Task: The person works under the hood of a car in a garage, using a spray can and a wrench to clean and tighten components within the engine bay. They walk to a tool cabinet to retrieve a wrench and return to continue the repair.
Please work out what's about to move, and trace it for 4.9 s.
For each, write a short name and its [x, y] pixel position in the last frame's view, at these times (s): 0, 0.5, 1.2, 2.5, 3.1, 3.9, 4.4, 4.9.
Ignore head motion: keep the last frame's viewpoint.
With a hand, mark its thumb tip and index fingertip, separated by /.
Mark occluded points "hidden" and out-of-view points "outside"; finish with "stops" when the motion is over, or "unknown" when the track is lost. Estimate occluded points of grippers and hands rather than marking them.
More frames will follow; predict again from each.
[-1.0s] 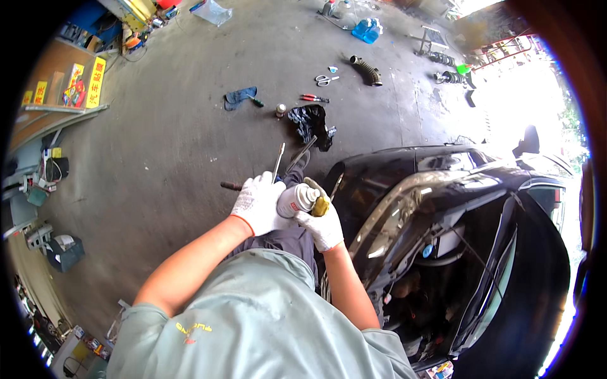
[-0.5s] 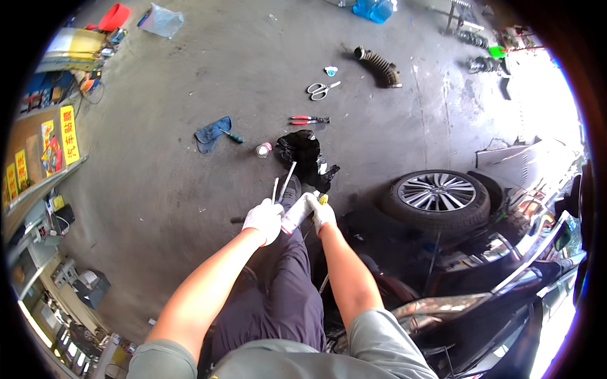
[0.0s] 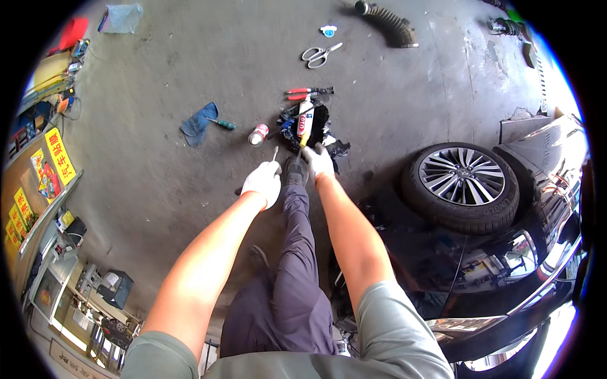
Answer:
yellow-handled screwdriver: [303, 142] [280, 124] [280, 124] [280, 124] hidden hidden hidden hidden
ratchet wrench with dark red handle and extension: [261, 182] [256, 189] [235, 131] [235, 131] hidden hidden hidden hidden
long blue-handled metal tool: [289, 121] [275, 103] [275, 103] [275, 103] hidden hidden hidden hidden
left hand: [277, 176]/[278, 171] [257, 197]/[257, 190] [251, 243]/[250, 237] unknown
right hand: [303, 147]/[314, 143] [276, 168]/[282, 172] [279, 110]/[289, 110] [279, 370]/[281, 362] [212, 370]/[212, 364] outside outside/[219, 377] outside

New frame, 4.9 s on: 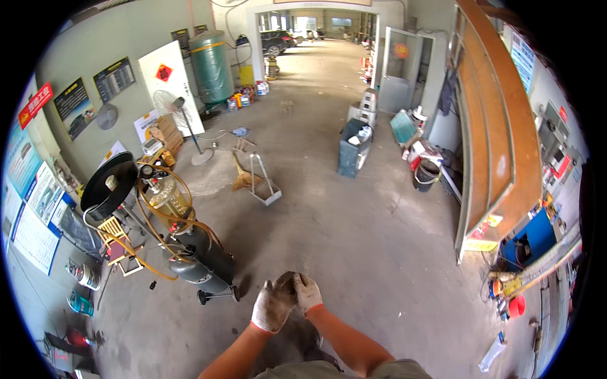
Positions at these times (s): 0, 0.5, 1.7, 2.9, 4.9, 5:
left hand: [264, 282]/[282, 272] [199, 309]/[220, 294] [92, 308]/[93, 306] [82, 248]/[83, 247] [99, 272]/[100, 268] [105, 280]/[107, 279]
right hand: [294, 273]/[288, 279] [238, 251]/[236, 260] [94, 291]/[96, 294] [87, 235]/[89, 238] [41, 290]/[43, 291] unknown

